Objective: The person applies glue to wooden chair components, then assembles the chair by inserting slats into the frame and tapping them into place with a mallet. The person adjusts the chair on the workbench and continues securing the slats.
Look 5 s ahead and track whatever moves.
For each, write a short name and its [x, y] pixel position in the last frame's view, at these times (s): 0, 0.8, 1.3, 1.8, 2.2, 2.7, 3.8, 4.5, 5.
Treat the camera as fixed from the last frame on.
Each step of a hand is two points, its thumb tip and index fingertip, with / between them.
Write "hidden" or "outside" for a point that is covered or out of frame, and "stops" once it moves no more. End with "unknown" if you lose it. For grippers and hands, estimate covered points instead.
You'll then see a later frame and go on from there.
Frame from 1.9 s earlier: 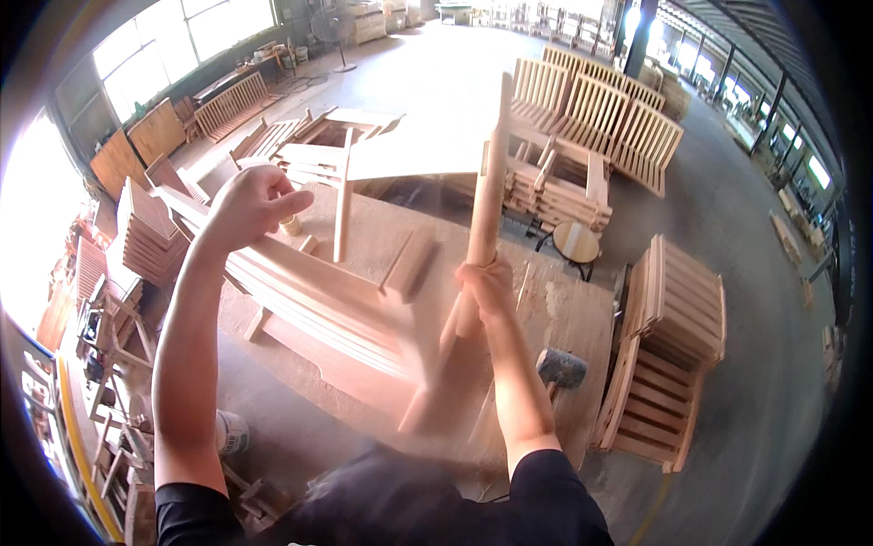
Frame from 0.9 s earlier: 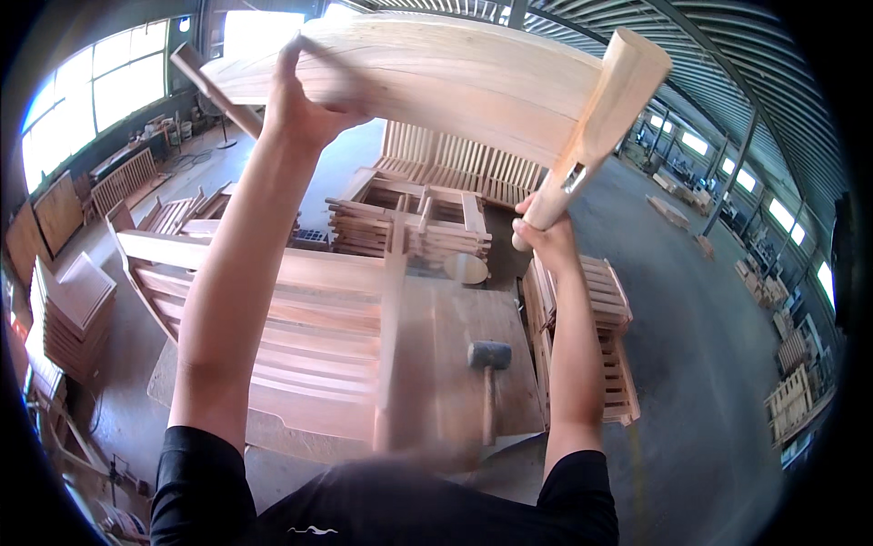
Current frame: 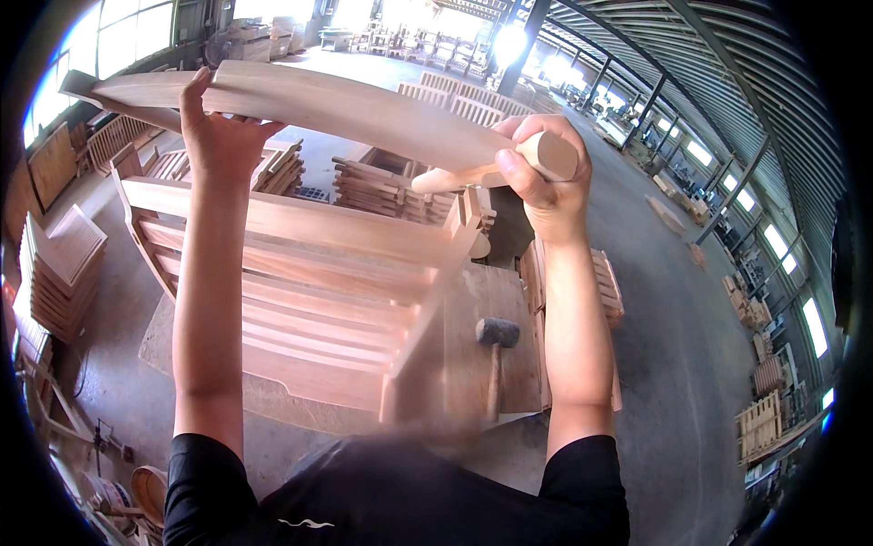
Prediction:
wooden chair side panel with two posts: [327, 106] [302, 161] [329, 191] [377, 191] [383, 160] [360, 129] [368, 118] [350, 131] [316, 215]
slatted wooden chair frame: [314, 293] [314, 293] [314, 293] [314, 293] [335, 305] [326, 303] [309, 306] [295, 305] [298, 325]
left hand: [205, 73]/[242, 72] [155, 129]/[215, 110] [145, 249]/[176, 247] [369, 144]/[326, 156] [387, 120]/[346, 161] [398, 118]/[354, 152] [391, 117]/[344, 155] [381, 106]/[333, 148] [359, 135]/[306, 169]
right hand: [506, 158]/[519, 135] [486, 239]/[518, 208] [459, 282]/[494, 282] [419, 268]/[462, 257] [405, 255]/[425, 215] [399, 253]/[426, 227] [405, 247]/[422, 227] [407, 256]/[434, 218] [490, 376]/[507, 372]

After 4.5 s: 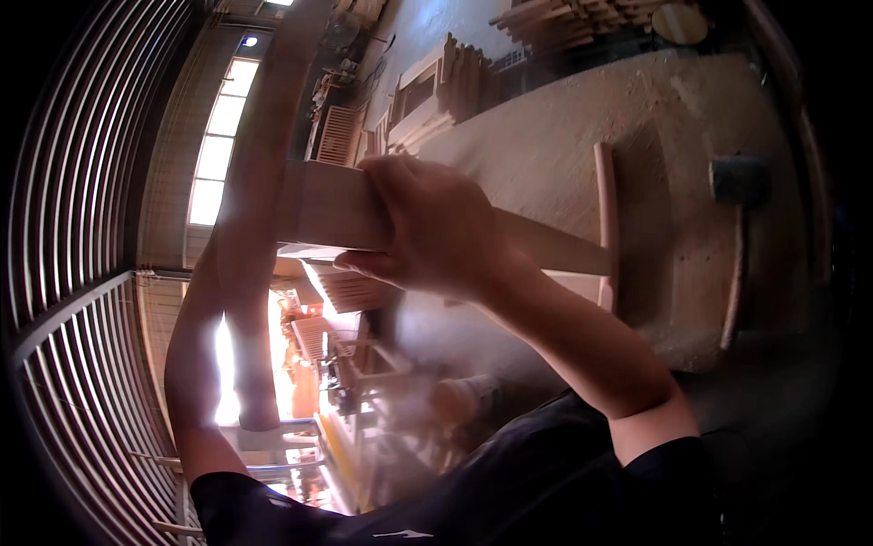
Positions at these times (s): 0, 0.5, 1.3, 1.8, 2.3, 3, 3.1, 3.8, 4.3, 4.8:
wooden chair side panel with two posts: [256, 191] [309, 249] [329, 224] [320, 234] [316, 244] [348, 212] [349, 220] [273, 239] [268, 256] [265, 239]
slatted wooden chair frame: [464, 239] [490, 246] [490, 246] [490, 246] [490, 246] [490, 246] [490, 246] [463, 225] [467, 221] [536, 150]
rubber mallet with wooden handle: [741, 218] [741, 218] hidden [156, 15] [203, 48] [742, 239] [743, 240] [692, 280] [692, 280] hidden
left hand: [240, 160]/[277, 195] [273, 170]/[289, 215] [273, 156]/[312, 164] [250, 172]/[295, 170] [240, 174]/[295, 180] [274, 142]/[320, 152] [270, 149]/[311, 155] [265, 269]/[264, 229] [276, 280]/[277, 246] [283, 264]/[283, 240]
right hand: [357, 258]/[371, 176] [744, 265]/[769, 255] unknown

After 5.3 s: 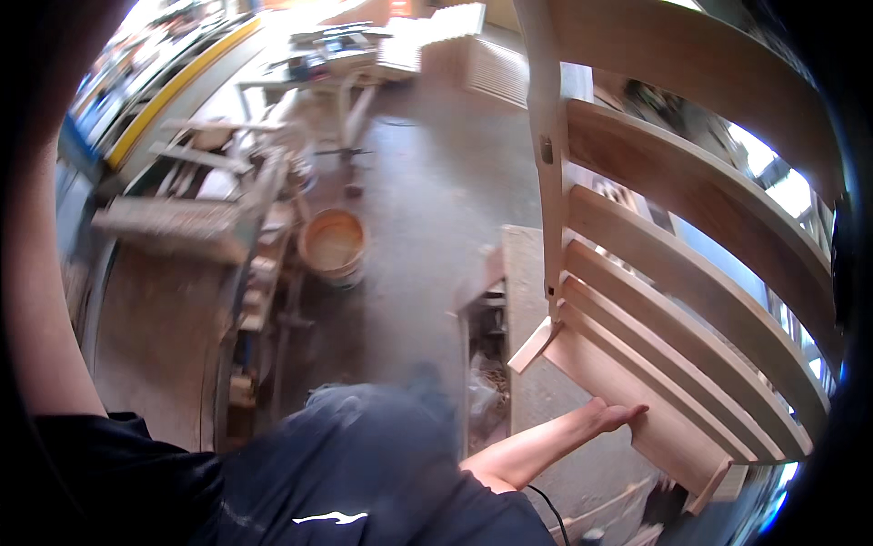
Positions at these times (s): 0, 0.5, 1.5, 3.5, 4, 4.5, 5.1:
slatted wooden chair frame: [675, 266] [177, 126] [79, 293] [107, 350] [111, 336] [106, 336] [103, 342]
right hand: [649, 376]/[643, 363] [339, 134]/[349, 123] [133, 170]/[143, 166] [121, 193]/[129, 182] [123, 196]/[132, 185] [114, 201]/[122, 190] [104, 207]/[108, 200]

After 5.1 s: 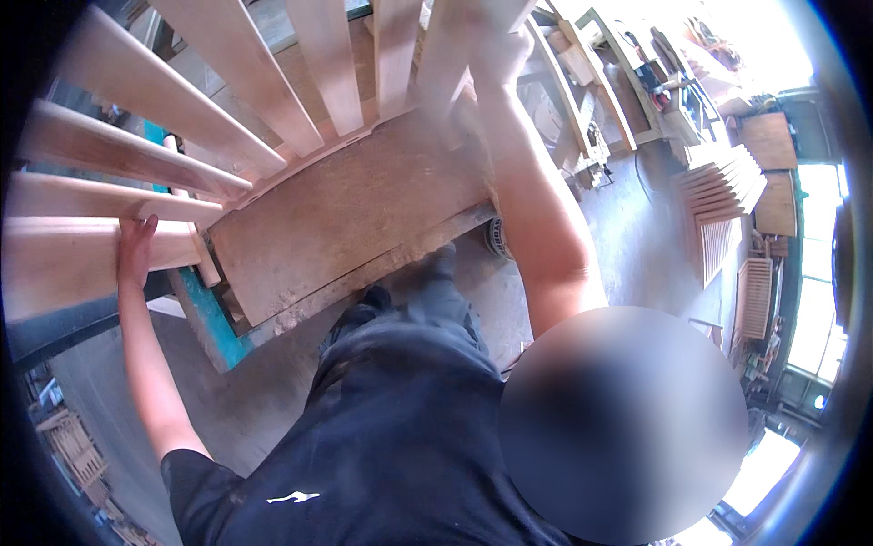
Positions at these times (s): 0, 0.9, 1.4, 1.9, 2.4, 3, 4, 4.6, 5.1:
wooden chair side panel with two posts: [82, 259] [64, 271] [85, 257] [109, 244] [113, 243] [111, 240] [100, 250] [76, 248] [85, 251]
slatted wooden chair frame: [259, 96] [252, 103] [267, 80] [270, 59] [248, 76] [244, 71] [242, 69] [242, 110] [258, 96]
left hand: [151, 217]/[142, 202] [165, 218]/[154, 201] [168, 212]/[145, 187] [173, 204]/[146, 185] [174, 203]/[147, 189] [174, 201]/[146, 188] [162, 196]/[141, 195] [164, 261]/[153, 266] [190, 244]/[181, 249]
right hand: [473, 8]/[481, 5] [456, 45]/[460, 44] [459, 47]/[470, 45] [498, 63]/[500, 53] outside outside outside outside [529, 4]/outside

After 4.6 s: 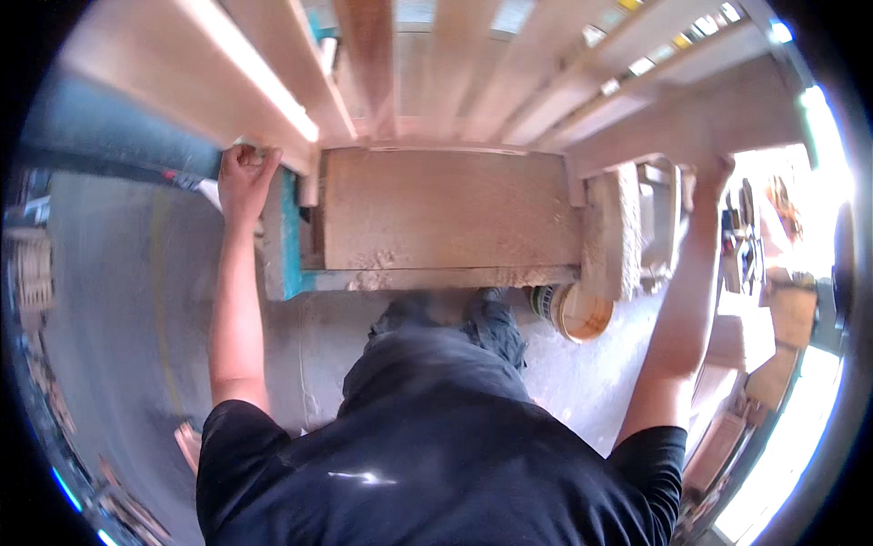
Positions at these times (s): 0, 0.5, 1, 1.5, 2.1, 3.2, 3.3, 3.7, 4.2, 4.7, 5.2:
wooden chair side panel with two posts: [184, 75] [182, 88] [237, 107] [271, 111] [268, 111] [212, 104] [209, 99] [225, 112] [257, 108] [263, 111] [265, 111]
slatted wooden chair frame: [477, 75] [479, 71] [484, 53] [490, 38] [491, 37] [498, 63] [507, 67] [491, 50] [497, 37] stops
left hand: [280, 152]/[258, 150] [303, 153]/[286, 153] [308, 146]/[297, 150] stops
right hand: [705, 131]/[707, 125] [697, 139]/[705, 134] [708, 141]/[709, 135] [713, 144]/[712, 138] [714, 148]/[713, 138] [704, 145]/[712, 137] [706, 149]/[715, 142] [710, 145]/[713, 143] [711, 147]/[713, 140] [709, 146]/[714, 138] [715, 151]/[715, 142]

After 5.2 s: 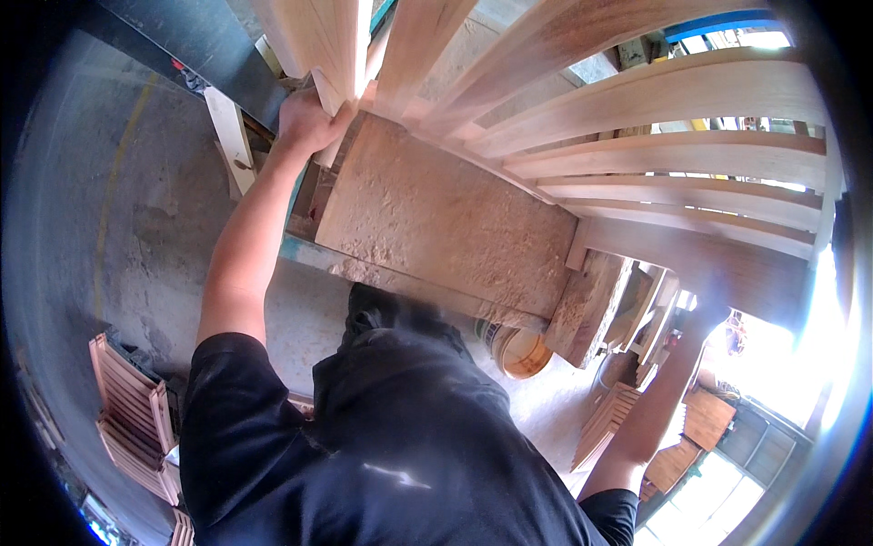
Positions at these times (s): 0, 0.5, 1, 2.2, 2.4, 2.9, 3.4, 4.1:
wooden chair side panel with two posts: [325, 41] [329, 41] [322, 36] outside outside outside outside outside
slatted wooden chair frame: [600, 106] [600, 105] [601, 97] [571, 106] [546, 99] [566, 116] [586, 99] [581, 98]
left hand: [349, 102]/[336, 98] [352, 102]/[336, 98] [350, 104]/[334, 97] [327, 97]/[312, 82] [332, 102]/[320, 82] [333, 106]/[322, 86] [349, 110]/[332, 96] [349, 108]/[332, 101]
right hand: [713, 281]/[716, 273] [716, 280]/[721, 271] [715, 277]/[719, 268] [707, 249]/[699, 253] [706, 249]/[699, 254] [704, 247]/[702, 253] [707, 254]/[707, 258] [709, 254]/[706, 257]

